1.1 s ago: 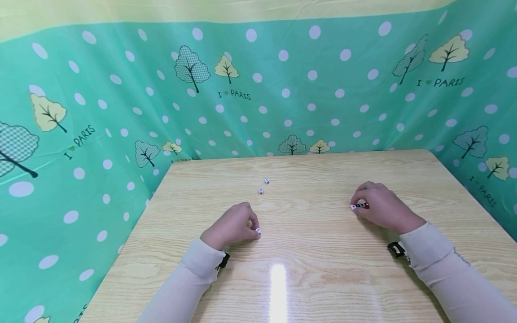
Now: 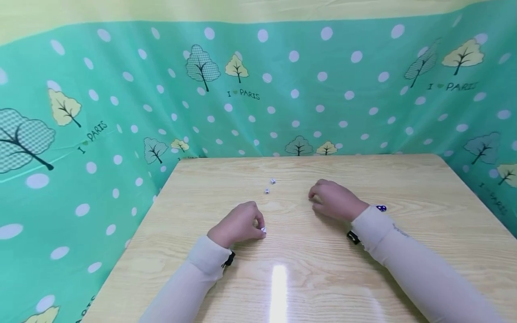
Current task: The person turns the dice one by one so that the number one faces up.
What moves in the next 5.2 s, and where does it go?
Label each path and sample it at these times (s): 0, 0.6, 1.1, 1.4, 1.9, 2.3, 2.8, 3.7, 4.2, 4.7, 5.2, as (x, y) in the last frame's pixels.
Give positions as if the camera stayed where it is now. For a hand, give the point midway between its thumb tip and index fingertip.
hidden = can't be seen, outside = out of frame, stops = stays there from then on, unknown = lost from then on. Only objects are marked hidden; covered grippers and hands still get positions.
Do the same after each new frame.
small white die: (272, 181) (272, 181) (276, 184) hidden hidden hidden hidden hidden (322, 226) stops
right hand: (309, 203) (280, 184) (278, 186) (282, 186) (285, 188) (293, 195) (305, 208) (322, 228) (317, 227) (318, 232) (317, 232)

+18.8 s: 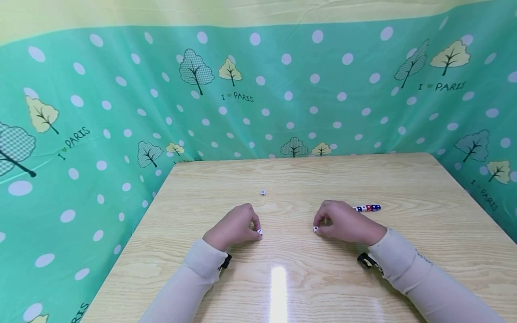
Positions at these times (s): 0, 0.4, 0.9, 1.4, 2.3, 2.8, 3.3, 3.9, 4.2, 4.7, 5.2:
small white die: (316, 229) (316, 229) (318, 227) (335, 210) (348, 206) (349, 208) stops
right hand: (314, 233) (314, 234) (317, 233) (334, 214) (347, 209) (348, 212) (351, 213) (377, 213) (376, 213) (372, 211) (321, 206)

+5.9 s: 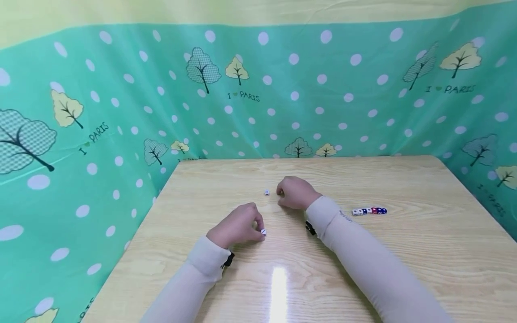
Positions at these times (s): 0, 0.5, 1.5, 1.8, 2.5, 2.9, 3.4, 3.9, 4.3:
small white die: (267, 192) (267, 193) (288, 211) (304, 219) (320, 232) stops
right hand: (276, 199) (265, 196) (286, 214) (301, 223) (318, 236) stops

